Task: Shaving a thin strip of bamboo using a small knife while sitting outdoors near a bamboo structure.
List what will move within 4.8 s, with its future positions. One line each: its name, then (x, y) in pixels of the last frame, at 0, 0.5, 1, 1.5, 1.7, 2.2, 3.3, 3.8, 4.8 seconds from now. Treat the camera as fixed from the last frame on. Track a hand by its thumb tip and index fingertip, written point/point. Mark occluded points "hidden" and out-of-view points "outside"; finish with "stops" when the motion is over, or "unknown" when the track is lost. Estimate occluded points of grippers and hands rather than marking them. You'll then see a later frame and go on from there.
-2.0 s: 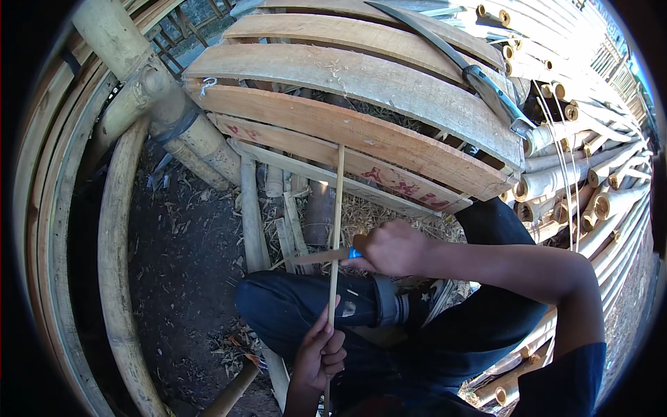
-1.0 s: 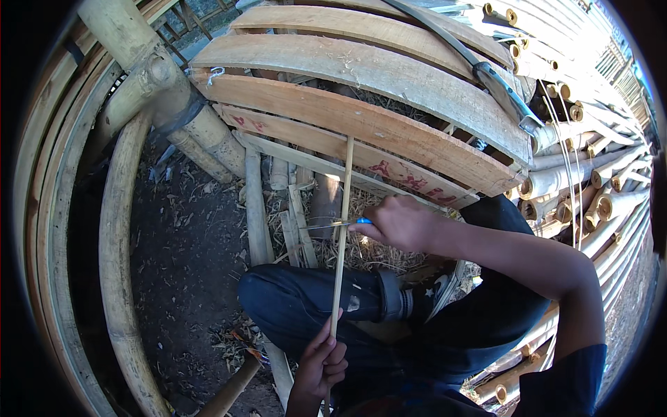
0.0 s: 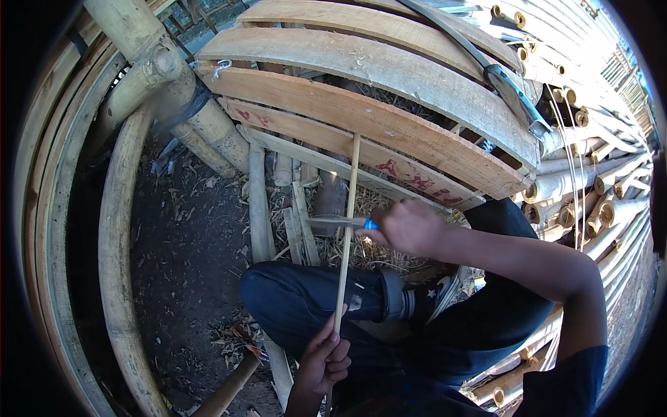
thin bamboo strip: (344, 267) (340, 267) (341, 266) (341, 267) (344, 268) (343, 267) (343, 271) (325, 270) (350, 263)
small knife with blue handle: (356, 222) (354, 232) (366, 199) (351, 227) (370, 191) (349, 239) (366, 198) (348, 231) (349, 278)
left hand: (335, 336)/(340, 311) (334, 333)/(338, 307) (334, 335)/(336, 309) (339, 328)/(337, 302) (339, 335)/(339, 309) (337, 333)/(339, 307) (332, 348)/(335, 322) (318, 351)/(325, 329) (343, 306)/(348, 284)
right hand: (362, 248)/(390, 236) (359, 244)/(388, 240) (362, 221)/(394, 224) (356, 243)/(385, 235) (365, 214)/(396, 217) (359, 232)/(388, 236) (369, 206)/(395, 214) (349, 243)/(374, 248) (356, 287)/(384, 274)

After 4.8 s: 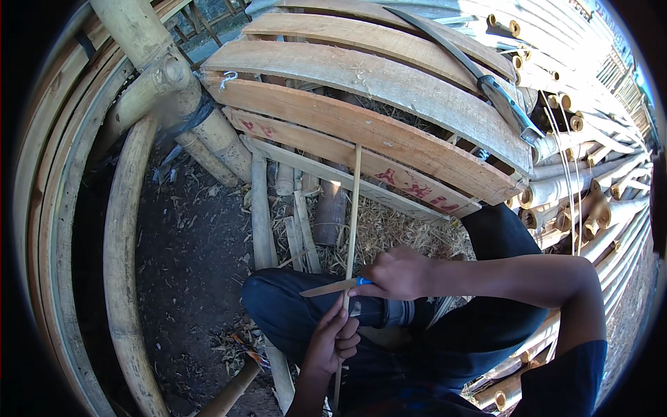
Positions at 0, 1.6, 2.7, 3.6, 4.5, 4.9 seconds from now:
thin bamboo strip: (350, 269) (348, 276) (337, 296) (356, 298) stops
small knife with blue handle: (349, 284) (369, 212) (369, 236) (367, 287) (381, 228) (376, 250)
left hand: (344, 312)/(348, 290) (349, 332)/(356, 319) (334, 359)/(346, 351) (350, 316)/(366, 307) (352, 326)/(366, 321) (350, 326)/(363, 323)
right hand: (356, 292)/(384, 280) (365, 235)/(398, 243) (374, 243)/(400, 247) (371, 292)/(395, 286) (380, 238)/(400, 249) (373, 251)/(394, 261)

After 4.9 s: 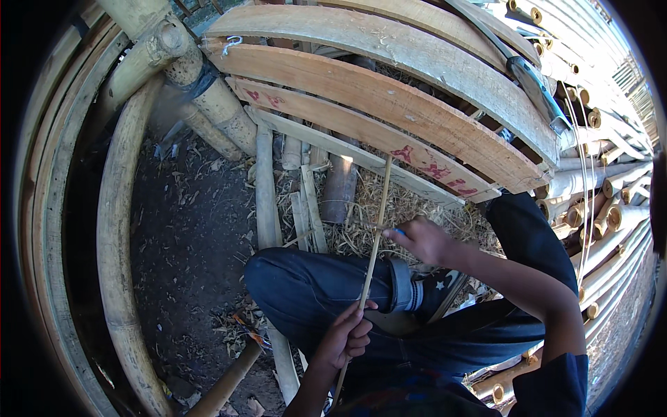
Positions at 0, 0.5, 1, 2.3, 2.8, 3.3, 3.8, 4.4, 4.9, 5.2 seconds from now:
thin bamboo strip: (369, 275) (370, 274) (364, 274) (364, 275) (363, 282) (346, 308) (354, 286) (355, 274) (360, 273) (361, 273)
small knife with blue handle: (392, 230) (395, 227) (382, 244) (382, 220) (391, 195) (363, 233) (365, 236) (368, 257) (381, 207) (375, 225)
left hand: (360, 310)/(374, 307) (364, 308)/(378, 305) (360, 303)/(373, 299) (359, 314)/(371, 311) (357, 315)/(371, 311) (343, 336)/(357, 334) (352, 316)/(367, 314) (352, 285)/(364, 279) (356, 286)/(359, 301) (359, 289)/(363, 304)
right hand: (390, 231)/(410, 243) (393, 245)/(413, 245) (382, 247)/(403, 250) (384, 227)/(408, 235) (383, 206)/(402, 211) (366, 248)/(364, 236) (366, 245)/(380, 251) (370, 257)/(390, 259) (375, 220)/(397, 230) (374, 231)/(394, 234)

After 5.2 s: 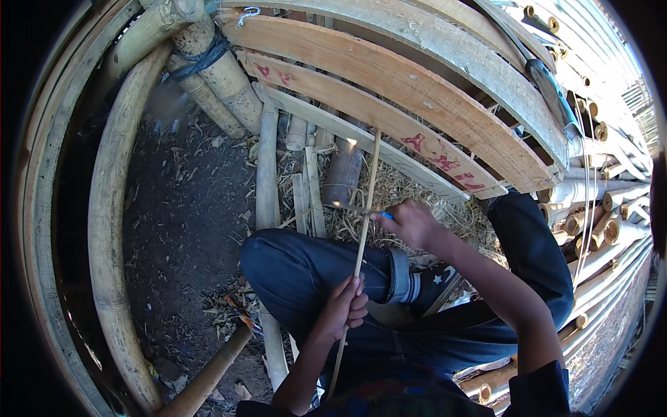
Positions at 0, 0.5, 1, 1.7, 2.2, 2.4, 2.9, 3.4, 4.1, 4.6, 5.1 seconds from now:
thin bamboo strip: (359, 261) (363, 262) (358, 258) (362, 262) (357, 262) (357, 260) (357, 261) (358, 264) (381, 300) (357, 286) (350, 270)
small knife with blue handle: (375, 213) (397, 172) (365, 235) (395, 199) (365, 244) (363, 240) (375, 208) (376, 202) (398, 192) (375, 221) (355, 228)
left hand: (356, 277)/(359, 292) (355, 281)/(357, 296) (352, 259)/(352, 273) (355, 271)/(356, 286) (349, 269)/(348, 283) (351, 267)/(350, 281) (350, 274)/(348, 288) (349, 278)/(347, 293) (363, 317)/(359, 331) (349, 311)/(351, 326) (345, 271)/(360, 270)
right hand: (375, 219)/(394, 224) (389, 190)/(407, 206) (365, 243)/(384, 243) (383, 220)/(400, 223) (367, 242)/(394, 247) (367, 242)/(391, 243) (369, 221)/(393, 225) (372, 212)/(395, 220) (392, 190)/(411, 206) (372, 223)/(376, 231) (351, 240)/(361, 245)

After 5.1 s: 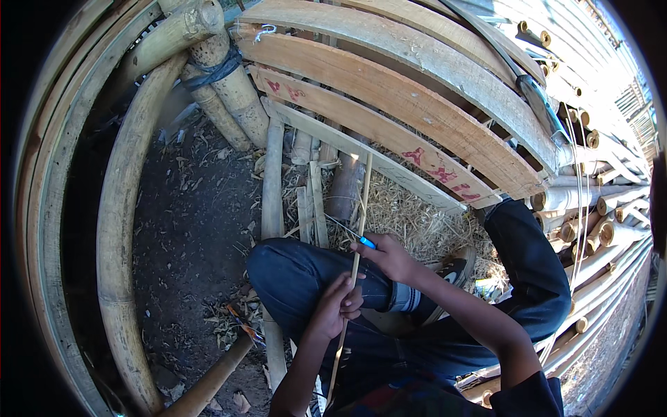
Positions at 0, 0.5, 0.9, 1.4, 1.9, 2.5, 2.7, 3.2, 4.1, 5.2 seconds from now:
thin bamboo strip: (353, 278) (359, 284) (351, 289) (351, 271) (356, 261) (355, 269) (356, 269) (361, 282) (350, 277) (344, 271)
small knife with blue handle: (359, 238) (378, 230) (364, 254) (356, 230) (353, 270) (361, 261) (371, 231) (387, 204) (364, 238) (349, 238)
left hand: (349, 279)/(363, 278) (355, 292)/(364, 293) (350, 304)/(359, 304) (348, 287)/(359, 287) (353, 284)/(362, 288) (354, 294)/(360, 303) (354, 297)/(359, 306) (354, 315)/(360, 324) (350, 302)/(348, 297) (334, 278)/(349, 268)
right hand: (355, 249)/(364, 254) (371, 248)/(394, 241) (372, 256)/(392, 245) (350, 246)/(357, 248) (359, 280)/(369, 271) (366, 255)/(385, 252) (373, 234)/(391, 238) (377, 227)/(394, 226) (365, 244)/(390, 246) (343, 253)/(352, 256)

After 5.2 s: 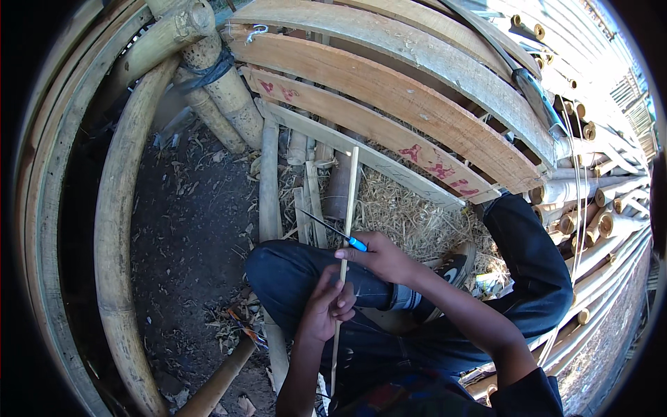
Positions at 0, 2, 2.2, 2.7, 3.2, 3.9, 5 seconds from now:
thin bamboo strip: (343, 271) (340, 276) (343, 276) (362, 293) (338, 275) (353, 285) (344, 284)
small knife with blue handle: (346, 238) (339, 261) (369, 194) (375, 176) (351, 251) (360, 241) (356, 232)
left hand: (333, 279)/(347, 268) (344, 288)/(341, 274) (343, 296)/(340, 278) (354, 318)/(352, 299) (338, 288)/(347, 286) (353, 297)/(356, 308) (345, 298)/(345, 299)
right hand: (341, 253)/(350, 256) (343, 272)/(368, 258) (364, 212)/(388, 216) (367, 190)/(396, 202) (355, 261)/(376, 255) (361, 244)/(388, 246) (359, 237)/(388, 240)

